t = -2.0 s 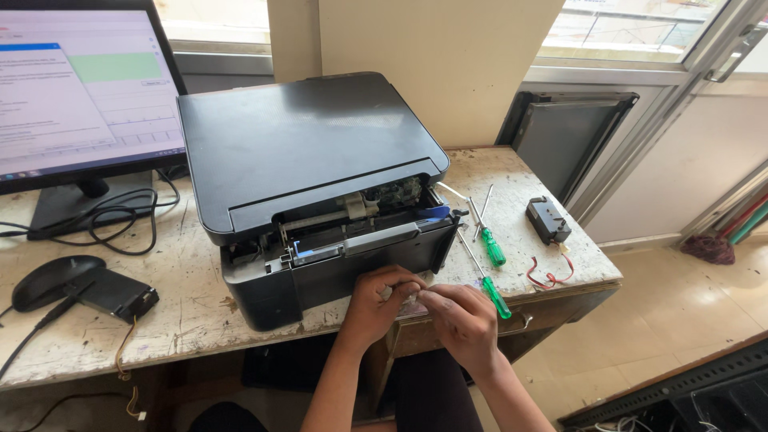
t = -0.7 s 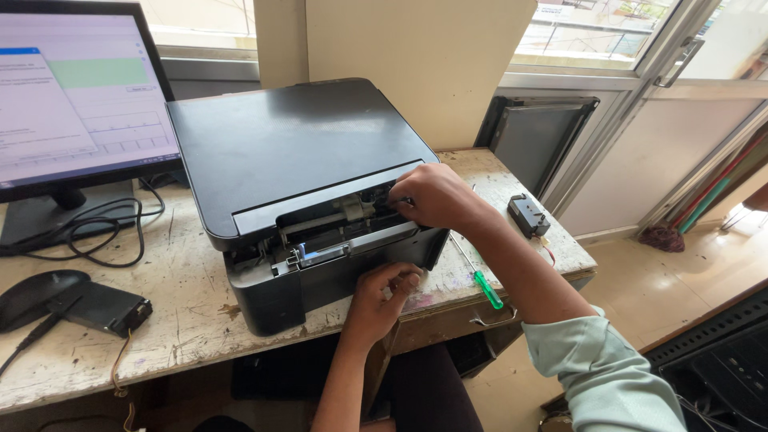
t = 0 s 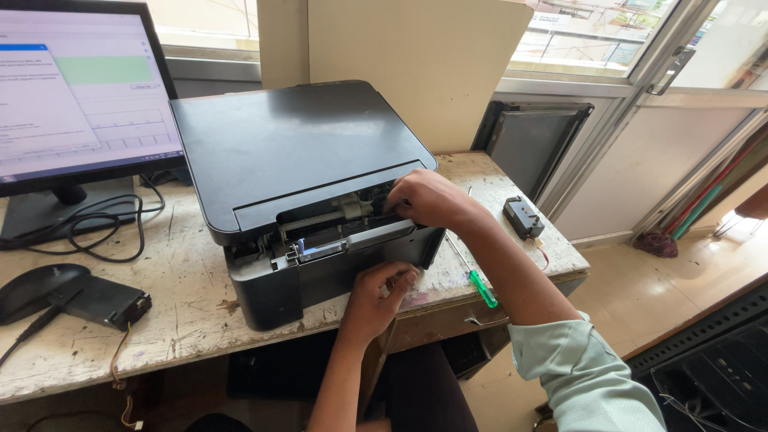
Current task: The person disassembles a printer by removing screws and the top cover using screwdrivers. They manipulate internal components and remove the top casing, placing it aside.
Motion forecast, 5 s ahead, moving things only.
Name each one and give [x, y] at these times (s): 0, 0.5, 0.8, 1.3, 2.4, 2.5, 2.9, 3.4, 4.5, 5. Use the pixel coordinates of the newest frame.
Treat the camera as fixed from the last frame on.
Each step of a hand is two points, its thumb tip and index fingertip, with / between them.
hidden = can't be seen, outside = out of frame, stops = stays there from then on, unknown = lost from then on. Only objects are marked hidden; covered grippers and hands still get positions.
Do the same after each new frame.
wooden desk drawer: [474, 317] [474, 317] [474, 317] [474, 317] [498, 314] [503, 318] [512, 342] stops
right hand: [400, 211]/[387, 209] [402, 216]/[387, 206] [401, 209]/[389, 202] [452, 253]/[449, 246] [470, 351]/[498, 355] [474, 357]/[504, 360] [507, 412]/[525, 402] [564, 399]/[568, 395] [543, 344]/[535, 315] [549, 353]/[535, 321]

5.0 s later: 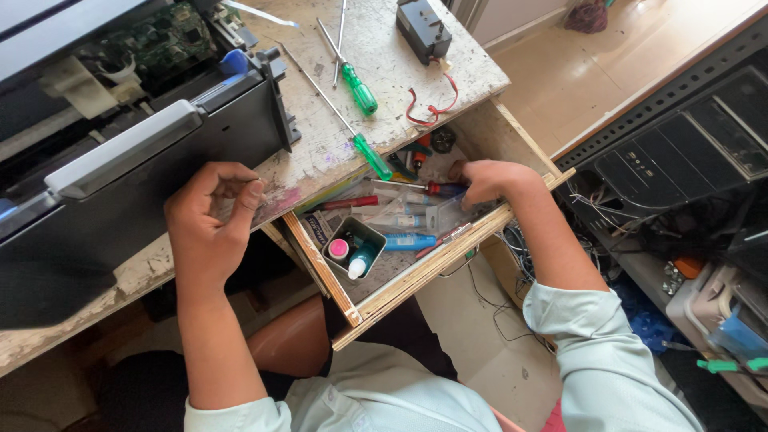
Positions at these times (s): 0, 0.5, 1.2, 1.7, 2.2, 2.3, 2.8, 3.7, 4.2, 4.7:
red and blue handled screwdriver: [434, 188] [434, 188] [430, 207] [433, 170] [492, 153] [494, 150] [531, 152] [447, 285] hidden hidden
left hand: [263, 180]/[254, 180] [262, 180]/[254, 178] [266, 181]/[256, 180] [263, 185]/[253, 180] [266, 184]/[255, 181] [266, 183]/[255, 180] [269, 183]/[259, 179] [254, 189]/[256, 188] [245, 192]/[255, 191] [252, 195]/[258, 194]
right hand: [467, 211]/[453, 175] [446, 213]/[448, 189] [465, 216]/[455, 197] [480, 136]/[474, 129] [531, 140]/[534, 130] [528, 139]/[533, 128] [547, 142]/[550, 130] [517, 198]/[533, 183] [458, 221]/[480, 205] [457, 224]/[476, 209]

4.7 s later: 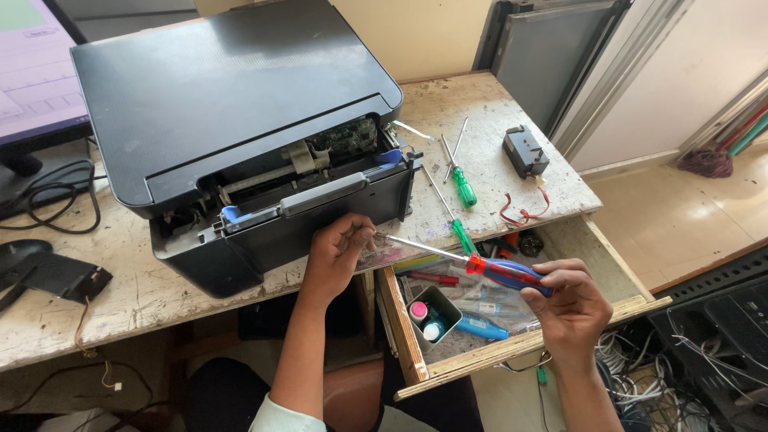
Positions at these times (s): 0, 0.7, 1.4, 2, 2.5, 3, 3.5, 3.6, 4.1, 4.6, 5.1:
red and blue handled screwdriver: [478, 265] [439, 305] [438, 307] [441, 306] [432, 298] [432, 301] [431, 301] [431, 301] [432, 301] [432, 300] [429, 293]
small metal screw: [377, 233] [370, 237] [369, 226] [371, 231] [371, 214] [374, 221] [373, 221] [373, 221] [373, 220] [372, 212] [369, 204]
left hand: [374, 233]/[376, 234] [368, 231]/[374, 231] [360, 226]/[373, 224] [365, 223]/[378, 225] [370, 217]/[384, 211] [364, 218]/[378, 215] [366, 217]/[385, 212] [366, 218]/[384, 212] [365, 218]/[383, 220] [361, 219]/[388, 214] [374, 224]/[389, 224]
right hand: [524, 290]/[543, 281] [456, 342]/[463, 301] [453, 345]/[466, 319] [456, 343]/[470, 316] [441, 338]/[455, 315] [441, 338]/[455, 316] [439, 339]/[455, 316] [439, 338]/[455, 316] [439, 338]/[455, 316] [439, 337]/[456, 315] [438, 332]/[454, 308]

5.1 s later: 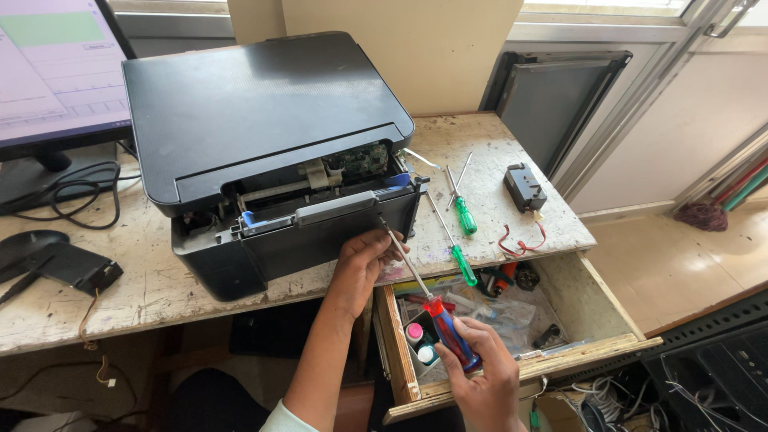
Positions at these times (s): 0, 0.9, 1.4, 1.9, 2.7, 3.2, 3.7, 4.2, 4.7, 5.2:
red and blue handled screwdriver: [433, 307] [424, 302] [414, 296] [410, 289] [408, 285] [410, 285] [409, 285] [415, 292] [487, 284] [512, 283]
small metal screw: [382, 220] hidden hidden hidden hidden hidden hidden hidden [394, 246] [428, 249]
left hand: [385, 238]/[399, 240] [383, 233]/[396, 236] [382, 231]/[396, 233] [381, 231]/[396, 233] [382, 231]/[396, 232] [383, 230]/[398, 233] [384, 231]/[398, 234] [384, 234]/[400, 240] [396, 252]/[404, 265] [410, 259]/[403, 260]
right hand: [440, 346]/[456, 323] [425, 342]/[444, 319] [415, 335]/[433, 315] [411, 327]/[430, 303] [409, 324]/[429, 302] [410, 324]/[429, 302] [408, 326]/[430, 305] [415, 329]/[434, 310] [531, 296]/[538, 288] [562, 293]/[552, 293]

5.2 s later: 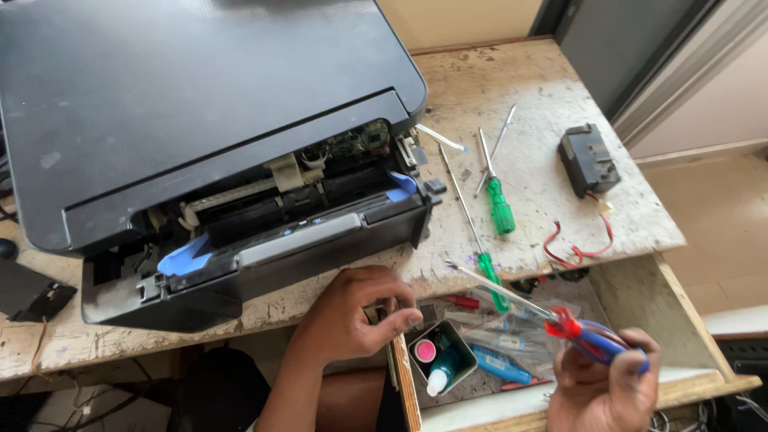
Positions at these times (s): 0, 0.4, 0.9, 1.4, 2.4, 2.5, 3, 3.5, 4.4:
red and blue handled screwdriver: [564, 325] [580, 259] [555, 238] [502, 196] [506, 201] [506, 201] [497, 192] [509, 199] [590, 66]
small metal screw: [449, 263] [508, 167] hidden hidden [443, 153] [443, 153] hidden hidden [441, 206]
left hand: [421, 314]/[411, 308] [409, 288]/[405, 296] [374, 265]/[379, 267] [373, 271]/[378, 264] [309, 239]/[297, 224] [308, 236]/[298, 223] [319, 273]/[309, 252] unknown
right hand: [643, 360]/[622, 348] [608, 307]/[624, 308] [590, 257]/[588, 249] [520, 228]/[552, 231] [533, 226]/[561, 222] [532, 225]/[561, 222] [524, 218]/[553, 220] [534, 220]/[569, 226] outside

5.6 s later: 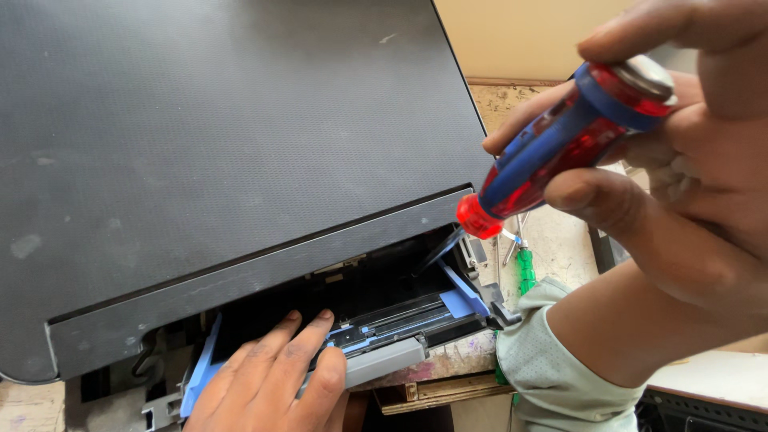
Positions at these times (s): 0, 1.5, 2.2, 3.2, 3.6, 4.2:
red and blue handled screwdriver: [510, 186] [474, 196] [436, 176] outside [704, 331] [545, 325]
left hand: [344, 370]/[328, 350] [342, 362]/[331, 343] [353, 364]/[333, 346] [355, 370]/[329, 362] outside outside
right hand: [535, 181]/[555, 57] [492, 169]/[495, 59] [428, 142]/[452, 54] outside [684, 388]/outside [544, 371]/[546, 377]

